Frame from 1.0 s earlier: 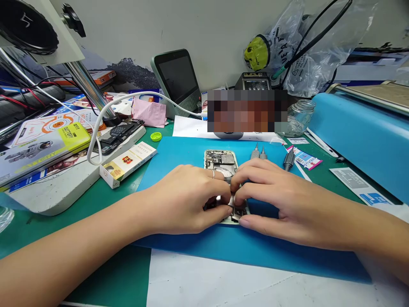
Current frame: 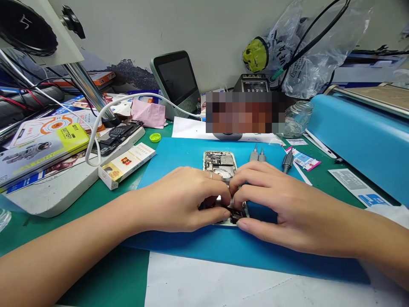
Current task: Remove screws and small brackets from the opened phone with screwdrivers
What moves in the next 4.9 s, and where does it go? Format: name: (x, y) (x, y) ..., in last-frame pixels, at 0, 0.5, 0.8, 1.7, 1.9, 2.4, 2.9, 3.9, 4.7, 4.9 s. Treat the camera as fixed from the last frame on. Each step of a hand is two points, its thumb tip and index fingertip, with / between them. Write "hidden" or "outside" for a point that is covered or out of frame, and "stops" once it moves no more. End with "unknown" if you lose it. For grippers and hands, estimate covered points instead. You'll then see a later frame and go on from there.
grey precision screwdriver: (254, 156) (254, 156) (254, 156) (254, 156) (254, 156) (254, 156) (254, 156) (254, 156) (251, 164) (253, 167)
small metal phone bracket: (219, 199) (218, 198) (218, 200) (217, 201) (218, 202) (221, 204) stops
left hand: (228, 213)/(228, 213) (227, 208)/(228, 211) (228, 208)/(228, 212) (226, 211)/(227, 215) (226, 210)/(228, 214) (231, 211)/(231, 215) (229, 212)/(229, 222) (232, 211)/(229, 218) stops
right hand: (236, 221)/(238, 215) (239, 220)/(239, 217) (240, 217)/(238, 216) (240, 219)/(238, 217) (240, 219)/(239, 217) (239, 215)/(239, 216) (240, 213)/(240, 216) (262, 169)/(251, 171) (256, 165)/(245, 164) (251, 167)/(247, 172)

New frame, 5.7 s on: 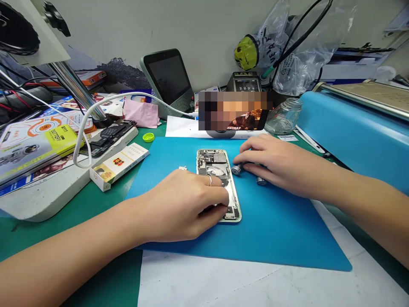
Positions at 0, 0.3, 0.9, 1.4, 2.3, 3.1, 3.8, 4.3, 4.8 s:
grey precision screwdriver: (240, 165) (240, 161) (269, 215) (250, 219) (246, 220) (264, 173) (255, 161) (285, 125) (273, 141)
left hand: (225, 206)/(221, 214) (224, 207)/(222, 213) (218, 206)/(225, 212) (219, 205)/(223, 213) (219, 206)/(222, 213) (220, 207)/(221, 215) (220, 207)/(221, 215) (222, 208)/(223, 213) (224, 209)/(229, 212)
right hand: (243, 164)/(237, 168) (245, 157)/(238, 165) (241, 194)/(233, 200) (229, 207)/(234, 215) (228, 201)/(238, 213) (252, 168)/(251, 177) (245, 160)/(245, 166) (275, 126)/(269, 92) (261, 140)/(279, 122)

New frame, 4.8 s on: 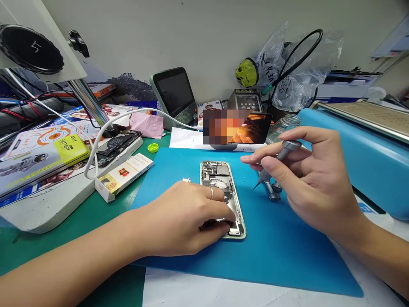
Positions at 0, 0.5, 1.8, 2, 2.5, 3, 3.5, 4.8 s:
grey precision screwdriver: (275, 162) (267, 164) (270, 160) (271, 159) (271, 158) (269, 156) (266, 156) (270, 155)
right hand: (263, 158)/(280, 142) (252, 168)/(262, 152) (259, 167)/(254, 139) (259, 165)/(256, 136) (258, 163)/(255, 134) (256, 161)/(253, 134) (252, 161)/(249, 138) (255, 161)/(257, 132)

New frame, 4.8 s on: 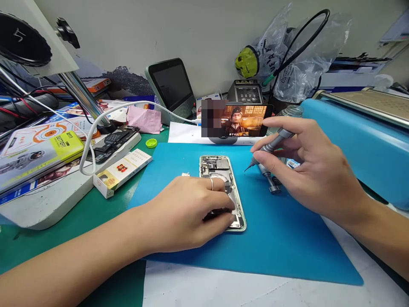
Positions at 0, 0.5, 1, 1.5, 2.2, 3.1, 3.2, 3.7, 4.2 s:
grey precision screwdriver: (271, 147) (285, 161) (277, 165) (275, 167) (281, 166) stops
left hand: (233, 213)/(234, 215) (232, 191)/(233, 181) (228, 190)/(233, 190) (228, 189)/(229, 194) (228, 189)/(228, 195) (229, 191)/(230, 194) (228, 191)/(230, 193) (226, 190)/(229, 194) (224, 190)/(229, 195)
right hand: (256, 153)/(257, 123) (263, 168)/(292, 118) (257, 173)/(281, 129) (255, 174)/(273, 130) (259, 172)/(279, 127) (256, 172)/(278, 123) (255, 172)/(279, 125) (254, 172)/(276, 126) (256, 171)/(282, 128)

